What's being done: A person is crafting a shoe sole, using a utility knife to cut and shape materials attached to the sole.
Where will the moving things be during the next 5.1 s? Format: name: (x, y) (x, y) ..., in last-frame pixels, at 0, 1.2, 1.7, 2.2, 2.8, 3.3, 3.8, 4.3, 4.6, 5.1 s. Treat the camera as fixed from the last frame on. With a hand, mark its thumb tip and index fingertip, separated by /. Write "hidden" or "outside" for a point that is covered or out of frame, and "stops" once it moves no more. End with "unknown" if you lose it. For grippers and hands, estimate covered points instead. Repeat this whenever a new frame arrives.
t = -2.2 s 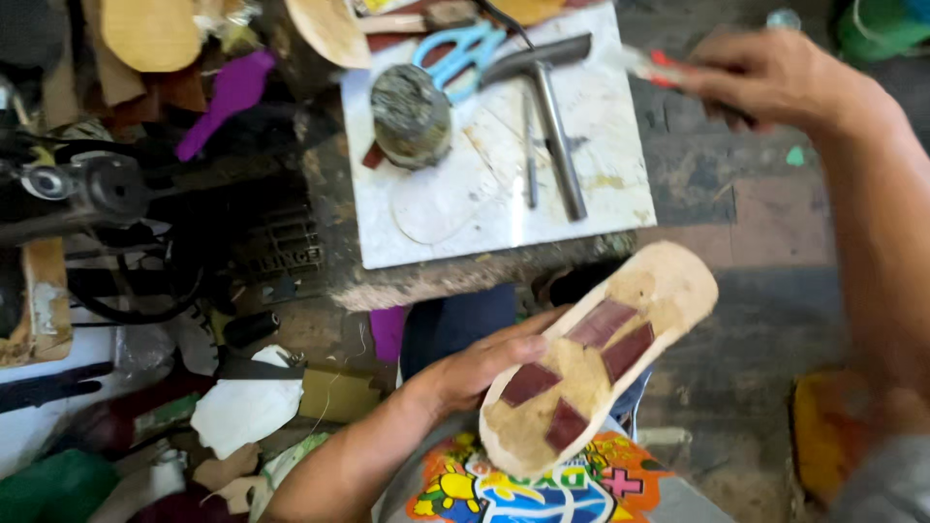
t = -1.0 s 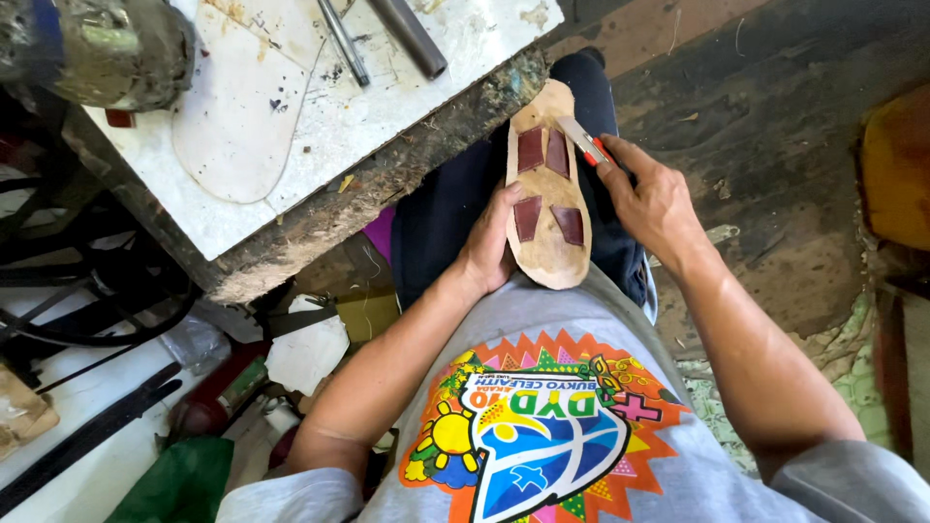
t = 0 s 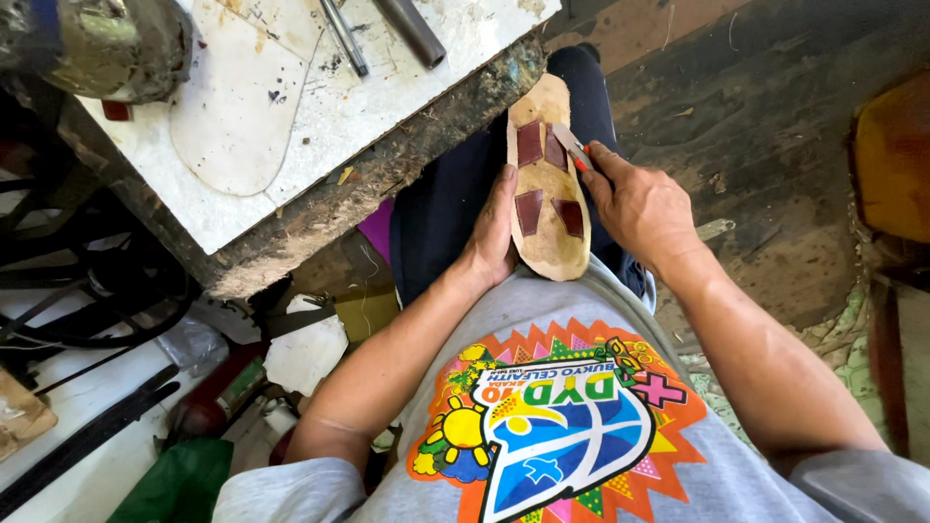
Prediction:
red utility knife: (583, 161) (587, 196) (596, 154) (577, 160) (573, 163) (577, 184) (582, 196) (578, 173) (579, 189) (582, 190)
left hand: (520, 162)/(536, 154) (517, 166)/(539, 160) (511, 170)/(543, 171) (513, 169)/(544, 168) (513, 170)/(541, 168) (514, 169)/(541, 166) (513, 165)/(549, 168) (513, 166)/(547, 170) stops
right hand: (590, 177)/(592, 147) (595, 211)/(594, 182) (604, 166)/(602, 137) (583, 171)/(582, 139) (579, 174)/(579, 145) (587, 195)/(582, 164) (597, 211)/(586, 180) (583, 185)/(577, 153) (588, 205)/(582, 176) (596, 202)/(585, 177)

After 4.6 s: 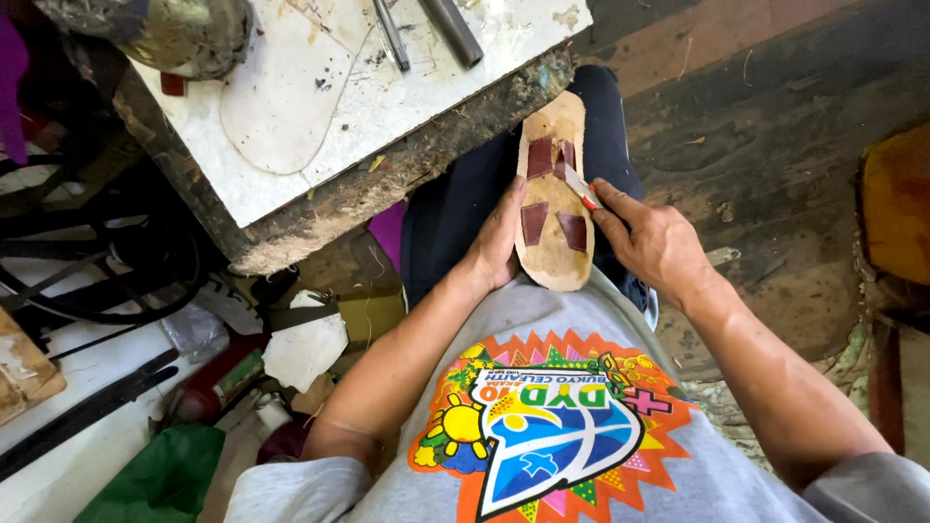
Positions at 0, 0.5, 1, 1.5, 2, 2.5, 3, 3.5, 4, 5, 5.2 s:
tan sandal sole with maroon straps: (554, 192) (556, 192) (558, 190) (553, 188) (558, 173) stops
red utility knife: (591, 199) (595, 199) (620, 98) (697, 56) (614, 203) (596, 201) (593, 220) (600, 203) (597, 221) (612, 251) (617, 211)
left hand: (531, 176)/(561, 181) (530, 176)/(558, 183) (532, 176)/(554, 176) (521, 173)/(559, 177) (524, 152)/(561, 164) (524, 155)/(553, 170) stops
right hand: (600, 215)/(595, 187) (608, 211)/(599, 187) (583, 154)/(603, 130) (649, 108)/(670, 99) (622, 214)/(634, 223) (599, 204)/(619, 221) (599, 230)/(622, 246) (601, 210)/(623, 223) (599, 232)/(623, 246) (614, 264)/(638, 279) (618, 220)/(642, 237)

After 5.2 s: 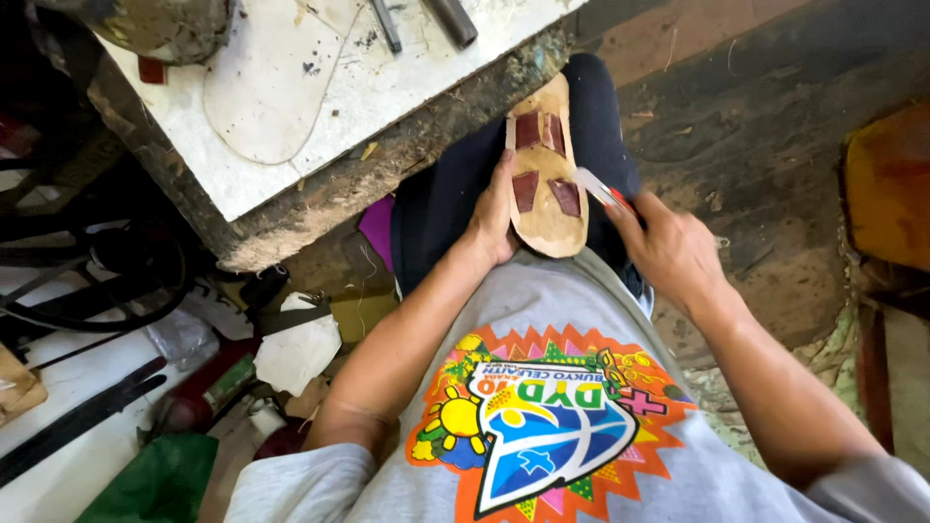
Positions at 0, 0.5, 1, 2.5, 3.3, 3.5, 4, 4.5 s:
red utility knife: (612, 198) (592, 204) (592, 218) (598, 220) (599, 188) (587, 192) (594, 220) (601, 236)
right hand: (614, 206)/(637, 224) (594, 212)/(615, 223) (598, 231)/(620, 242) (597, 238)/(627, 243) (603, 196)/(629, 209) (592, 202)/(619, 208) (597, 240)/(623, 240) (601, 255)/(626, 257)

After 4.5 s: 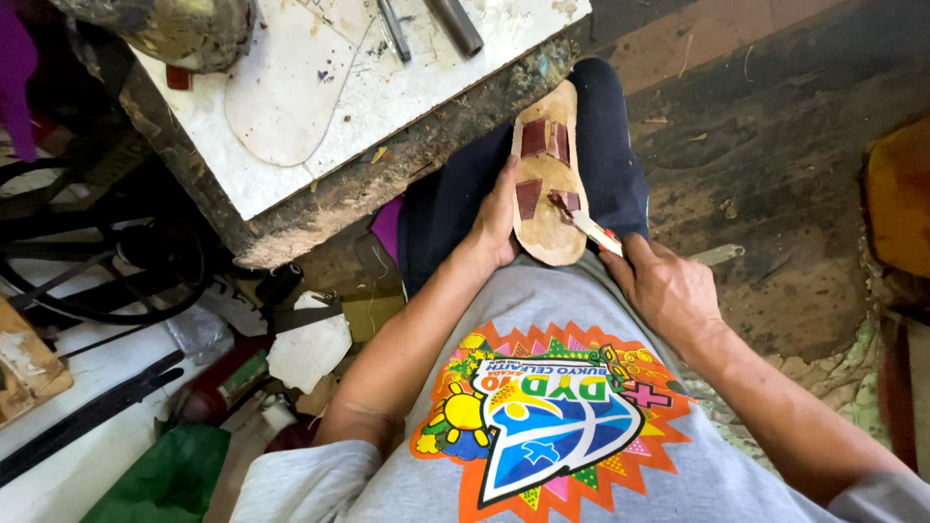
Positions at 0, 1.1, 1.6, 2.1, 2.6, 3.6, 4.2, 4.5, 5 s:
tan sandal sole with maroon straps: (549, 173) (550, 172) (555, 171) (550, 174) (584, 228) (584, 161) stops
red utility knife: (607, 240) (604, 250) (601, 177) (772, 127) (702, 185) (640, 112) (632, 114) (631, 120) (634, 137)
left hand: (516, 155)/(547, 170) (517, 153)/(552, 169) (531, 149)/(562, 165) (555, 212)/(542, 163) (552, 218)/(572, 184) (567, 81)/(581, 105) (590, 62)/(602, 89) stops
right hand: (607, 258)/(633, 261) (605, 269)/(629, 268) (572, 221)/(603, 194) (721, 164)/(763, 173) (660, 208)/(671, 193) (631, 115)/(648, 135) (625, 116)/(644, 139) (622, 127)/(650, 146) (622, 145)/(649, 166)

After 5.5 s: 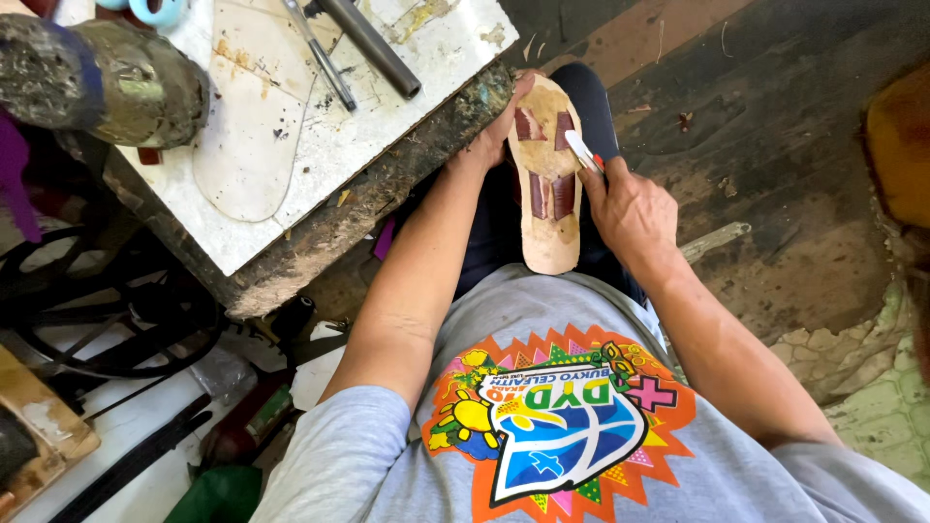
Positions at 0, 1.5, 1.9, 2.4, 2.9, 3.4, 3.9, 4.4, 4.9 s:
red utility knife: (593, 163) (592, 163) (594, 172) (591, 148) (594, 169) (630, 158) (574, 120) (557, 138) (655, 103)
left hand: (532, 77)/(549, 85) (536, 80)/(553, 101) (535, 76)/(552, 101) (538, 77)/(555, 99) stops
right hand: (582, 172)/(613, 188) (579, 176)/(613, 184) (588, 183)/(611, 192) (583, 161)/(615, 169) (582, 182)/(616, 189) (629, 162)/(628, 175) (560, 161)/(593, 150) (557, 179)/(581, 159) (624, 125)/(643, 116)

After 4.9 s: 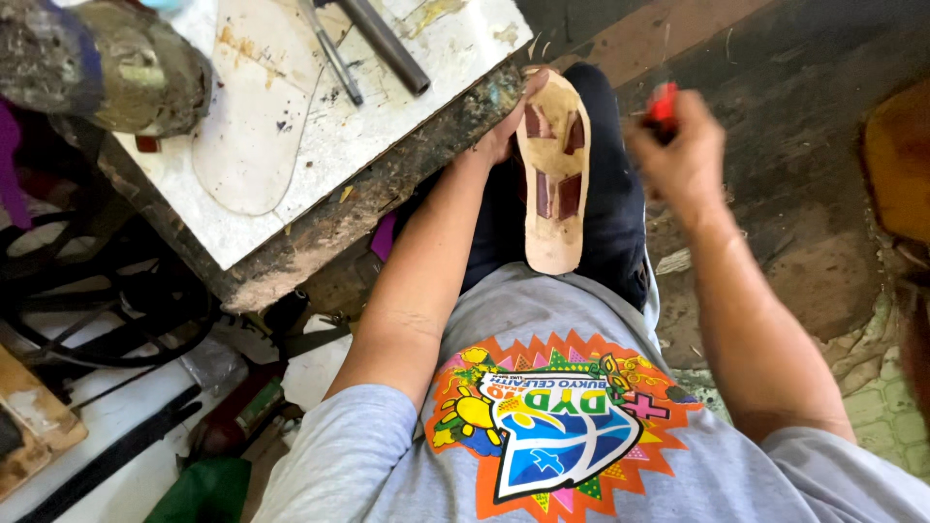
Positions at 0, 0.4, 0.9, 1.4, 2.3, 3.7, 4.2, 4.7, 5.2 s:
red utility knife: (663, 109) (574, 144) (733, 140) (593, 181) (577, 190) (577, 180) (577, 212) (594, 208) (574, 209)
left hand: (547, 75)/(566, 101) (547, 76)/(561, 106) (549, 119)/(545, 122) (520, 123)/(519, 107) (513, 118)/(516, 112) (516, 121)/(519, 114) (515, 120)/(521, 116) (511, 115)/(527, 125) (524, 120)/(502, 113)
right hand: (631, 130)/(650, 122) (577, 162)/(593, 154) (716, 168)/(731, 162) (586, 187)/(610, 197) (567, 198)/(597, 209) (572, 183)/(602, 197) (570, 221)/(597, 231) (594, 215)/(603, 234) (550, 225)/(562, 200)

